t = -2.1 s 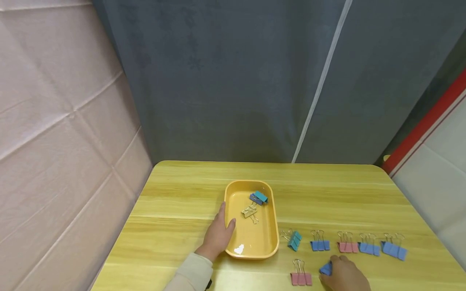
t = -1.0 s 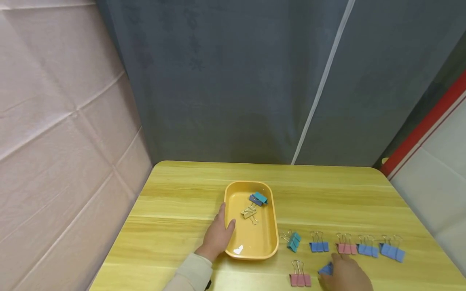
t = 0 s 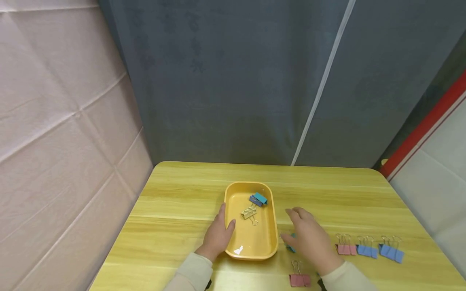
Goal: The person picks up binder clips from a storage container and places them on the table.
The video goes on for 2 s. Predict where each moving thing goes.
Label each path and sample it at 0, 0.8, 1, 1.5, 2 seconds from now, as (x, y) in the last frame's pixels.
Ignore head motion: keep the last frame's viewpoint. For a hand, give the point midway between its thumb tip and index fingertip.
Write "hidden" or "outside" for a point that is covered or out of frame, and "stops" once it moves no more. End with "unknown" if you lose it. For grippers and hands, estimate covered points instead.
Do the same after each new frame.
right hand: (285, 223) (252, 215) (249, 216) (245, 215) (243, 213)

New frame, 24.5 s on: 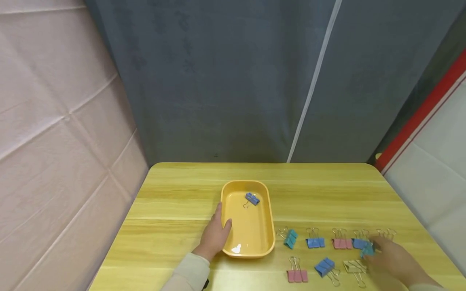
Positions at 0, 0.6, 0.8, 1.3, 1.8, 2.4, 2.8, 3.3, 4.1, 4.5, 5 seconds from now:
teal binder clip: (368, 251) (372, 257) (373, 258) (373, 258) (370, 259) (372, 261) (373, 262) (372, 263) hidden hidden hidden
right hand: (367, 251) (371, 257) (372, 258) (373, 261) (373, 263) (375, 268) (376, 267) (370, 256) (325, 219) (300, 206) (277, 200)

